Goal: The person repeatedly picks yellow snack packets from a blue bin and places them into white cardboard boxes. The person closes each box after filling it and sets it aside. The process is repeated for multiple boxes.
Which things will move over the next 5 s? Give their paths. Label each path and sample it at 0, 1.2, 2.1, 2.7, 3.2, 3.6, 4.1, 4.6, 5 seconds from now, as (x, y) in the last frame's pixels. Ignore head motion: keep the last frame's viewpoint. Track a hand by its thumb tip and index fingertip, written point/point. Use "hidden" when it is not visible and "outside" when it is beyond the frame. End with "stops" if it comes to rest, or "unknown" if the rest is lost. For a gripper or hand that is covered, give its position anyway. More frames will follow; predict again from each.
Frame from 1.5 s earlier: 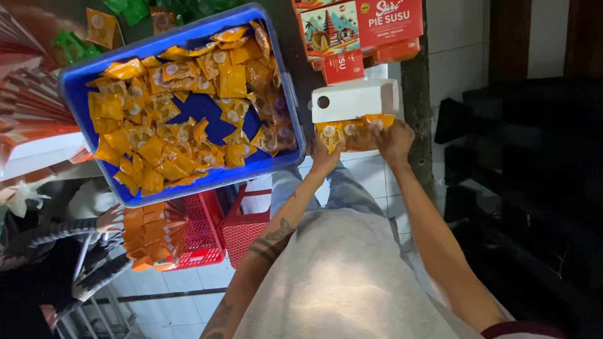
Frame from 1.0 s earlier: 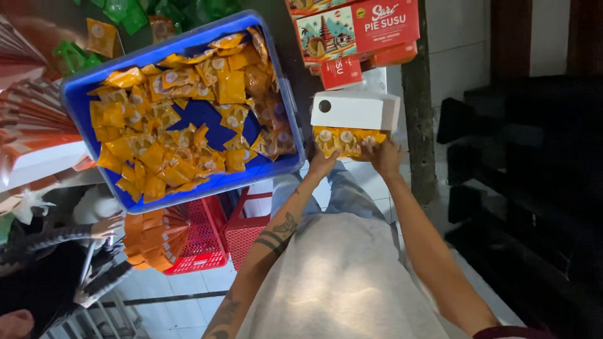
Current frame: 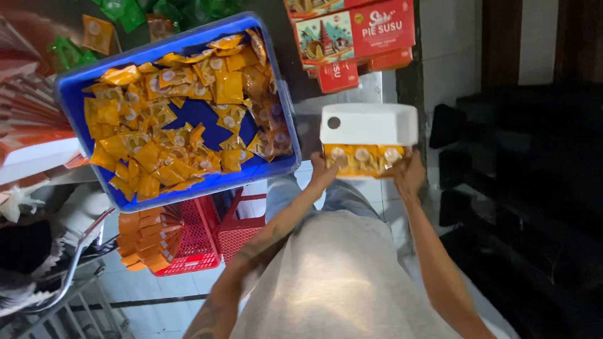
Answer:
orange and red Pie Susu box, white inside: (367, 140) (254, 129) (181, 117) (183, 124) (220, 126) (227, 175) (246, 174) (189, 181) (127, 155)
bunch of yellow snack packets: (392, 159) (276, 174) (201, 178) (193, 184) (229, 193) (241, 252) (259, 264) hidden hidden
left hand: (348, 156)/(321, 150) (194, 155)/(226, 117) (117, 138)/(145, 123) (122, 150)/(138, 124) (124, 185)/(144, 142) (168, 239)/(178, 193) (216, 248)/(191, 184) (100, 210)/(159, 169) (32, 169)/(99, 138)
right hand: (394, 157)/(407, 157) (330, 170)/(333, 118) (262, 179)/(277, 132) (251, 196)/(267, 151) (295, 180)/(304, 152) (281, 260)/(315, 208) (292, 270)/(326, 230) (239, 288)/(205, 255) (165, 261)/(118, 234)

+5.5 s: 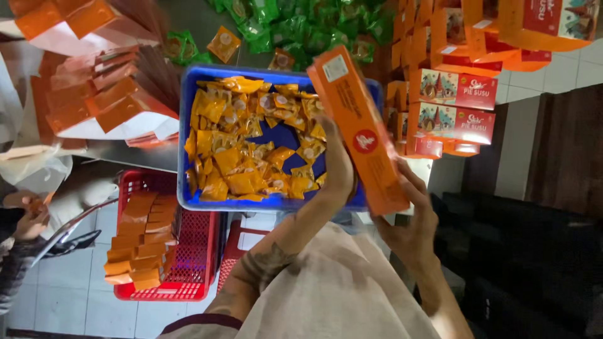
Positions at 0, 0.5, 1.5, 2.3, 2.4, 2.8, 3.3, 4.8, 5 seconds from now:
orange and red Pie Susu box, white inside: (362, 134) (395, 140) (483, 125) stops
orange and red Pie Susu box, white inside: hidden hidden hidden (121, 151) (193, 164) (409, 182) (415, 190) (411, 186) (411, 186)
bunch of yellow snack packets: hidden hidden hidden hidden hidden hidden hidden (205, 167) (195, 179)
left hand: (339, 119)/(336, 110) (414, 139)/(390, 110) (339, 149)/(313, 137) (151, 164)/(140, 163) (208, 197)/(207, 185) (329, 197)/(334, 202) (288, 187)/(285, 186) (217, 175)/(209, 160) (191, 155)/(207, 167)
right hand: (366, 210)/(398, 180) (407, 201)/(443, 144) (421, 143)/(441, 120) (292, 183)/(302, 156) (277, 190)/(307, 145) (428, 190)/(434, 185) (419, 178)/(428, 170) (213, 152)/(217, 138) (214, 158)/(221, 154)

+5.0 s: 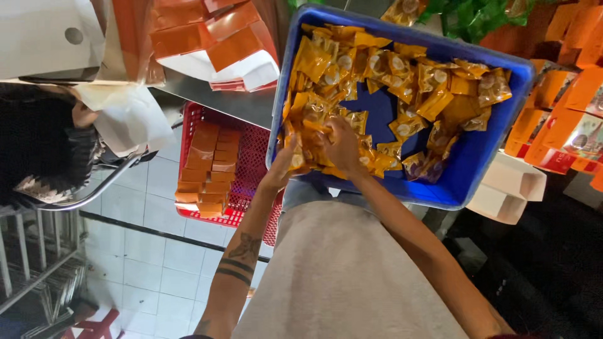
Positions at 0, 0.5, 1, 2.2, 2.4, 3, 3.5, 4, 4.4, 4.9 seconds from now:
bunch of yellow snack packets: (298, 158) (294, 150) (359, 148) (504, 208) (486, 201) (477, 197) stops
bunch of yellow snack packets: hidden hidden hidden hidden hidden hidden (461, 151) (474, 154) (485, 175) (503, 205)
left hand: (299, 134)/(311, 147) (300, 147)/(303, 140) (323, 136)/(347, 136) (516, 224)/(468, 201) (520, 220)/(490, 196) (430, 171)/(429, 153) (422, 164)/(418, 147) (427, 143)/(416, 133) (478, 159)/(478, 159) (514, 190)/(518, 191)
right hand: (317, 134)/(323, 130) (332, 92)/(340, 101) (409, 145)/(406, 141) (505, 205)/(510, 207) (489, 201)/(491, 195) (436, 143)/(475, 126) (470, 152)/(473, 147) (490, 164)/(493, 158) (510, 193)/(528, 170) (508, 244)/(548, 196)

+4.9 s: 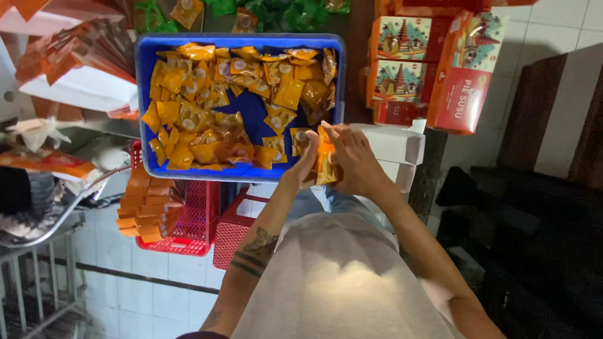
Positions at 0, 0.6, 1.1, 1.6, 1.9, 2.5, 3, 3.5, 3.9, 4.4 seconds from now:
bunch of yellow snack packets: (327, 158) (382, 173) (372, 173) stops
bunch of yellow snack packets: hidden hidden hidden hidden hidden (306, 69) (291, 126) (337, 150) (330, 147) (332, 143)
left hand: (309, 136)/(343, 144) (372, 169)/(366, 156) (370, 190)/(349, 175) (291, 136)/(273, 115) (275, 114)/(256, 100) (276, 127)/(270, 121) (269, 137)/(277, 131) (315, 142)/(321, 129) (318, 142)/(305, 125) (323, 149)/(315, 130)
right hand: (330, 193)/(324, 131) (370, 169)/(378, 172) (363, 155)/(381, 163) (295, 101)/(300, 94) (294, 45)/(328, 69) (308, 61)/(318, 71) (317, 119)/(313, 118) (363, 146)/(369, 136) (358, 158)/(360, 154) (371, 140)/(368, 138)

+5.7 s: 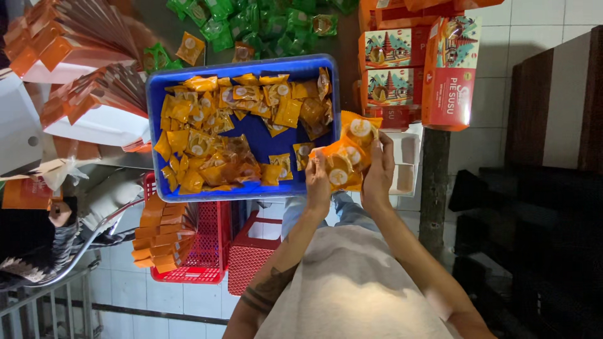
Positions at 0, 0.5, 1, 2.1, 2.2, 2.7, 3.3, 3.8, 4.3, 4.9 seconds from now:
orange and red Pie Susu box, white inside: (386, 162) (386, 162) (386, 162) (386, 162) (386, 162) (386, 162) (386, 162) (386, 162) (386, 162) (388, 188)
bunch of yellow snack packets: (355, 176) (355, 176) (355, 176) (355, 176) (355, 176) (355, 176) (355, 176) (355, 176) (355, 176) (365, 200)
bunch of yellow snack packets: (379, 177) (379, 177) (379, 177) (379, 177) (379, 177) (379, 177) (379, 177) (379, 177) (379, 177) (385, 204)
bunch of yellow snack packets: (348, 153) (341, 152) (343, 159) (344, 206) (345, 205) (346, 181) (362, 200) (407, 179) (404, 181) (408, 205)
left hand: (319, 156)/(334, 159) (317, 154)/(331, 155) (324, 144)/(333, 134) (342, 177)/(360, 190) (342, 182)/(360, 196) (334, 176)/(345, 187) (363, 187)/(364, 192) (377, 193)/(347, 195) (368, 189)/(343, 184) (372, 191)/(350, 195)
right hand: (380, 146)/(374, 136) (359, 161)/(358, 142) (352, 154)/(347, 156) (331, 225)/(341, 167) (337, 218)/(353, 173) (351, 190)/(368, 180) (351, 224)/(374, 171) (400, 173)/(417, 178) (392, 187)/(401, 173) (421, 187)/(417, 196)

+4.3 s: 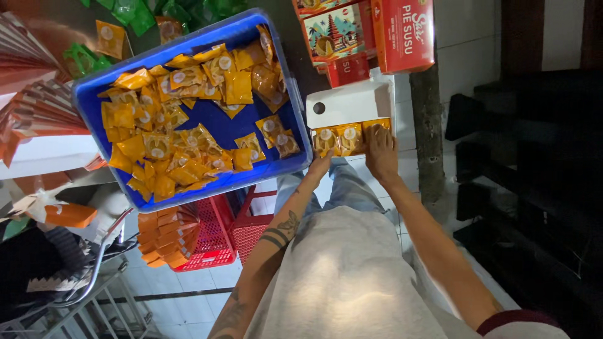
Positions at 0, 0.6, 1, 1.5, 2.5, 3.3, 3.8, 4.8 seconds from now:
orange and red Pie Susu box, white inside: (350, 121) (363, 144) (385, 144) (292, 151) (292, 171) (278, 180) (300, 151) (322, 14)
bunch of yellow snack packets: (325, 141) (340, 162) (348, 159) (270, 177) hidden hidden hidden hidden
bunch of yellow snack packets: (351, 138) (364, 161) (378, 164) (295, 170) hidden hidden hidden hidden
bunch of yellow snack packets: (377, 134) (387, 159) (409, 167) (326, 158) hidden hidden hidden hidden
left hand: (341, 151)/(316, 149) (345, 153)/(326, 160) (345, 161)/(327, 142) (258, 154)/(257, 153) (279, 193)/(267, 164) (272, 186)/(273, 169) (273, 141)/(275, 126) (274, 158)/(248, 144)
right hand: (365, 144)/(372, 126) (396, 137)/(395, 146) (419, 158)/(420, 156) (328, 152)/(338, 143) (337, 181)/(324, 153) (320, 195)/(304, 170) (296, 171)/(309, 130) (310, 51)/outside

